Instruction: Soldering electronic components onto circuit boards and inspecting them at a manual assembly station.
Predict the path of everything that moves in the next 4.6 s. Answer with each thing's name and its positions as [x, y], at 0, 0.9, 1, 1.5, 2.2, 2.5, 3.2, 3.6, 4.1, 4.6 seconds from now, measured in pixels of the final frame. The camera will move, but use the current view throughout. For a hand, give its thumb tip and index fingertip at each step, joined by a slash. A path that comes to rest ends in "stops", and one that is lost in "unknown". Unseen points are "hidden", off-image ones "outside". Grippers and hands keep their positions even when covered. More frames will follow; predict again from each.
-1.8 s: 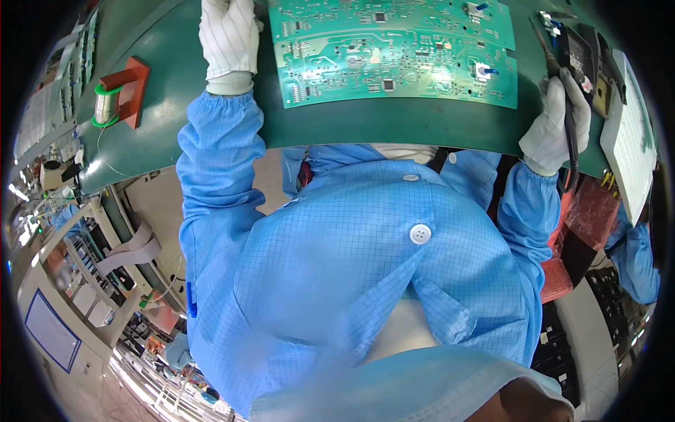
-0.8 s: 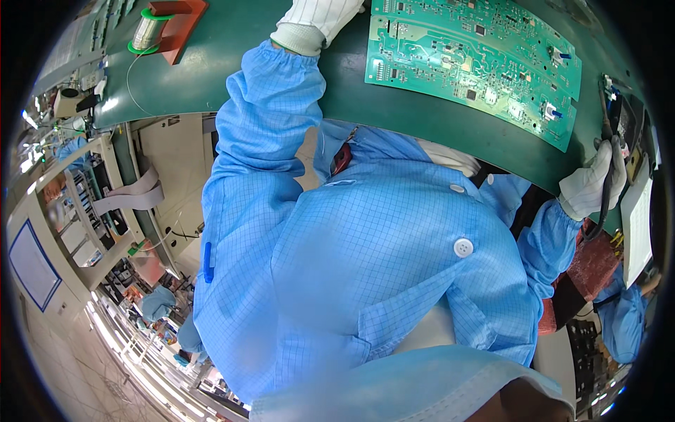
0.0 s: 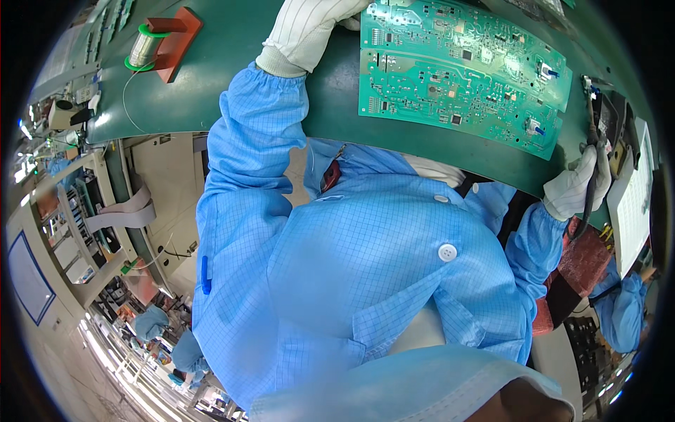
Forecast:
black soldering iron: [593, 142] [446, 105] [457, 110] [636, 210] [636, 146] stops
green and cream circuit board: [474, 49] [486, 52] [484, 52] [477, 49] [489, 56] [490, 58] [462, 134] [456, 131] [476, 140] [482, 124]
green and cream circuit board: [464, 99] [473, 101] [471, 107] [463, 106] [471, 112] [468, 90] [469, 92] [460, 89] [482, 102] [483, 109]
thin solder wire: [125, 102] [124, 99] [125, 98] [129, 97] [124, 100] [120, 111] [128, 106] [136, 109] [147, 115] [138, 120]
left hand: [365, 1]/outside [369, 4]/outside [365, 1]/outside outside outside [343, 12]/[297, 4] [382, 58]/[375, 28] [369, 80]/[337, 49] [407, 172]/[360, 125] [413, 132]/[359, 98]
right hand: [586, 150]/[594, 144] [430, 101]/[433, 81] [443, 109]/[449, 93] [638, 217]/[641, 212] [593, 154]/[588, 140] [570, 137]/[570, 129] [556, 148]/[562, 130] [552, 146]/[563, 129] [557, 148]/[563, 129] [563, 154]/[566, 137]

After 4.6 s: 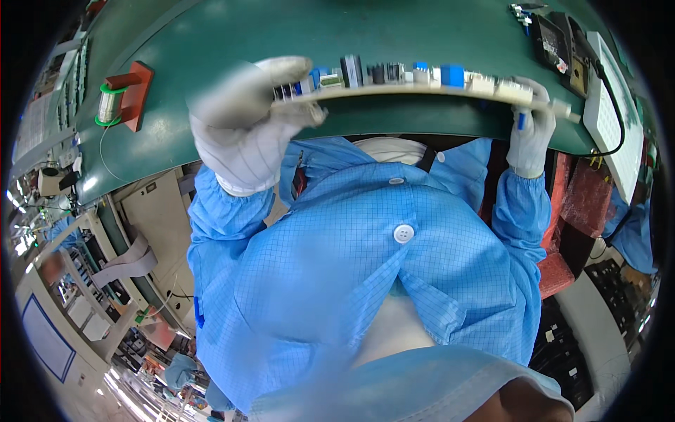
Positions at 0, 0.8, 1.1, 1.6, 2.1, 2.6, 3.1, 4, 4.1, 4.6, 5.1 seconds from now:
black soldering iron: [587, 53] [587, 53] [481, 96] [440, 83] [467, 97] [460, 121] [453, 120] [549, 119] [592, 116] [591, 53] [590, 53]
green and cream circuit board: [417, 84] [396, 46] [396, 46] [396, 46] [392, 63] [394, 78] [395, 83] [392, 66] [403, 48] [430, 83] [440, 100]
green and cream circuit board: [411, 70] [407, 106] [407, 106] [407, 106] [409, 120] [411, 132] [411, 137] [408, 124] [413, 104] [440, 56] [438, 63]
thin solder wire: [102, 155] [102, 138] [103, 139] [103, 138] [104, 140] [106, 139] [106, 142] [109, 120] [110, 116] [97, 154] [104, 148]
left hand: [325, 106]/[267, 94] [331, 31]/[329, 28] [352, 46]/[339, 43] [354, 45]/[341, 42] [351, 40]/[337, 36] [357, 71]/[367, 71] [331, 83]/[356, 70] [338, 81]/[353, 66] [333, 70]/[348, 37] [339, 80]/[374, 49] [339, 103]/[372, 69]
right hand: [515, 87]/[515, 71] [619, 96]/[619, 99] [484, 93]/[488, 77] [437, 82]/[439, 75] [468, 105]/[471, 89] [468, 129]/[470, 111] [462, 133]/[465, 116] [552, 127]/[553, 116] [597, 121]/[594, 116] [606, 73]/[601, 70] [497, 82]/[496, 59]

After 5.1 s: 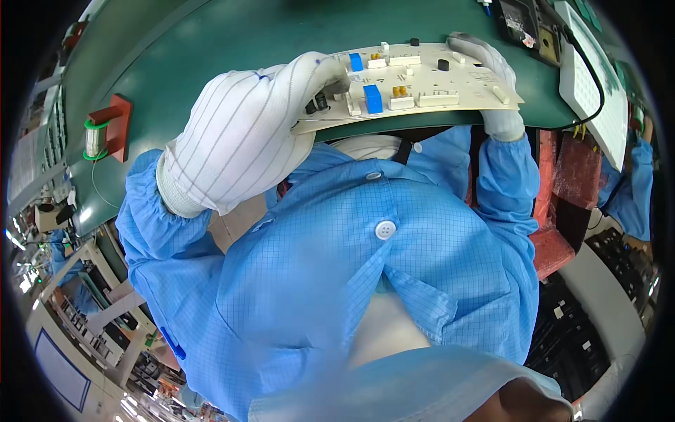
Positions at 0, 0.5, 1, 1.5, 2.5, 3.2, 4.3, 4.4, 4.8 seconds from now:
black soldering iron: [556, 23] [556, 23] [556, 23] [556, 23] [556, 23] [423, 87] [521, 51] [518, 52] [522, 41]
green and cream circuit board: [401, 95] [282, 134] [211, 83] [127, 52] [113, 48] stops
green and cream circuit board: [392, 59] [272, 103] [314, 62] [337, 43] [372, 52] [372, 52] [405, 95] [404, 96] [400, 87]
thin solder wire: [95, 186] [81, 225] [72, 274] [170, 161] [109, 192] [100, 167] [103, 172] [104, 173] [102, 178]
left hand: [300, 114]/[325, 77] [394, 162]/[415, 119] [337, 115]/[293, 97] unknown
right hand: [464, 67]/[459, 44] [462, 81]/[460, 56] [360, 84]/[374, 79] [439, 29]/[459, 31] [574, 59]/[586, 57] [421, 92]/[431, 81] [505, 39]/[513, 34] [499, 37]/[506, 31] [513, 42]/[524, 35]

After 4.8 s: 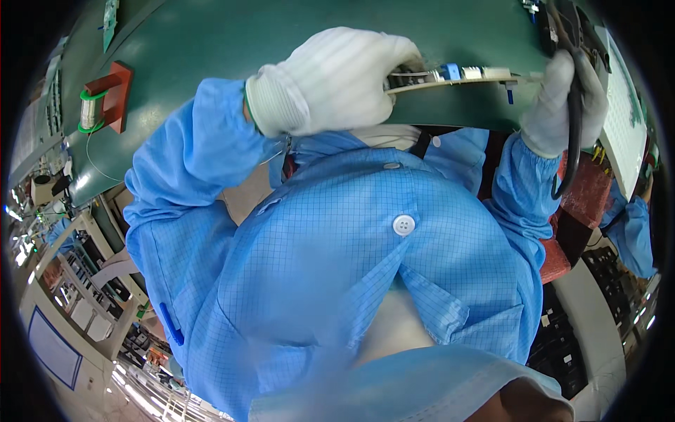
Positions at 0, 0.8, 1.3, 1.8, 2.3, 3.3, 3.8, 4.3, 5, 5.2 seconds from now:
black soldering iron: [573, 63] [494, 136] [495, 141] [572, 167] [607, 150] [601, 52] [601, 63] stops
green and cream circuit board: [432, 79] [434, 73] [433, 73] [439, 51] [473, 75] [442, 72] hidden hidden hidden hidden
thin solder wire: [91, 160] [91, 154] [91, 154] [86, 165] [81, 176] [72, 201] hidden hidden hidden hidden
pink bubble wrap sheet: hidden hidden hidden hidden hidden hidden hidden [568, 208] [541, 188] [543, 183]
left hand: [398, 100]/[401, 62] [386, 93]/[414, 64] [382, 93]/[413, 63] [386, 80]/[408, 45] [394, 79]/[422, 43] [339, 89]/[365, 82] unknown
right hand: [561, 60]/[573, 56] [488, 151]/[505, 141] [490, 156]/[506, 144] [547, 156]/[555, 151] [608, 163]/[609, 154] [607, 62]/[599, 56] [535, 71]/[531, 53] [528, 190]/[535, 184] [528, 153]/[531, 159] [524, 132]/[526, 144]

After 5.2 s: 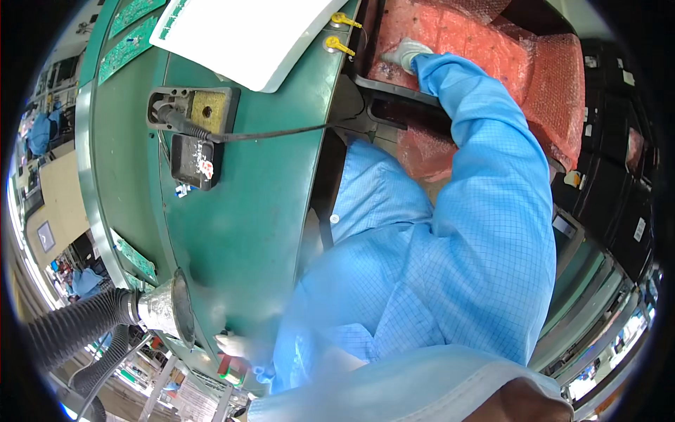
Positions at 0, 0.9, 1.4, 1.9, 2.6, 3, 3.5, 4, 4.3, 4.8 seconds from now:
pink bubble wrap sheet: [454, 44] [502, 44] [581, 66] [562, 87] [563, 79] stops
pink bubble wrap sheet: hidden [467, 63] [467, 63] [467, 63] [467, 63] [473, 54] [476, 51] [473, 61] [512, 71] [557, 74]
left hand: [220, 332]/[211, 333] [215, 327]/[214, 328] [211, 322]/[210, 324] [209, 320]/[210, 323] [212, 325]/[212, 327] [215, 329]/[216, 331] [217, 332]/[218, 335] [218, 330]/[220, 332] [217, 327]/[218, 330] [214, 323]/[212, 325]
right hand: [387, 57]/[405, 51] [493, 8]/[495, 11] [611, 97]/[610, 101] [597, 130]/[593, 135] [557, 107]/[576, 86] [420, 52]/[438, 40] [425, 58]/[439, 51] [459, 46]/[465, 44] [500, 8]/[499, 8] [613, 80]/[618, 86]

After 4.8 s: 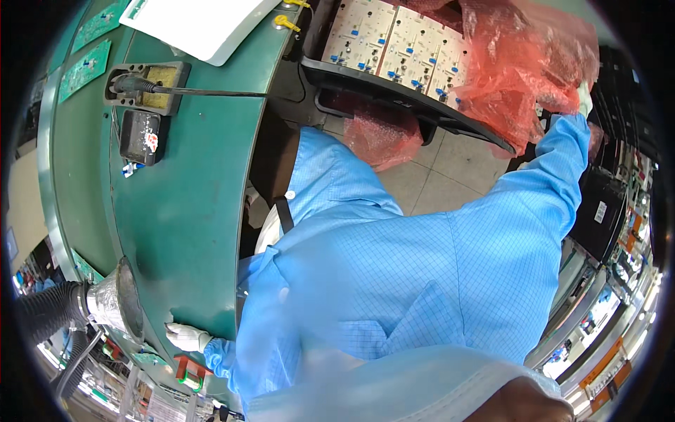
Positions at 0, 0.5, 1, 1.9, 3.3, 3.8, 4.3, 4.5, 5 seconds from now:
thin solder wire: hidden hidden hidden hidden hidden hidden [211, 397] [213, 414] outside
pink bubble wrap sheet: [512, 69] [510, 89] [499, 89] [507, 91] [494, 69] stops
cream double circuit board panel: [359, 36] [359, 36] [359, 36] [359, 36] [370, 38] [365, 28] outside [298, 34] [100, 268]
left hand: [166, 323]/[166, 326] [161, 321]/[162, 325] [161, 322]/[161, 326] [161, 321]/[162, 325] [174, 331]/[175, 336] [172, 326]/[172, 329] [196, 356]/[189, 357] [200, 334]/[198, 331] [187, 356]/[181, 373]
right hand: [572, 74]/[576, 79] [578, 115]/[582, 122] [513, 108]/[541, 108] [551, 111]/[551, 107] [382, 44]/[391, 49] [368, 38]/[376, 38] [529, 14]/[518, 1] outside outside

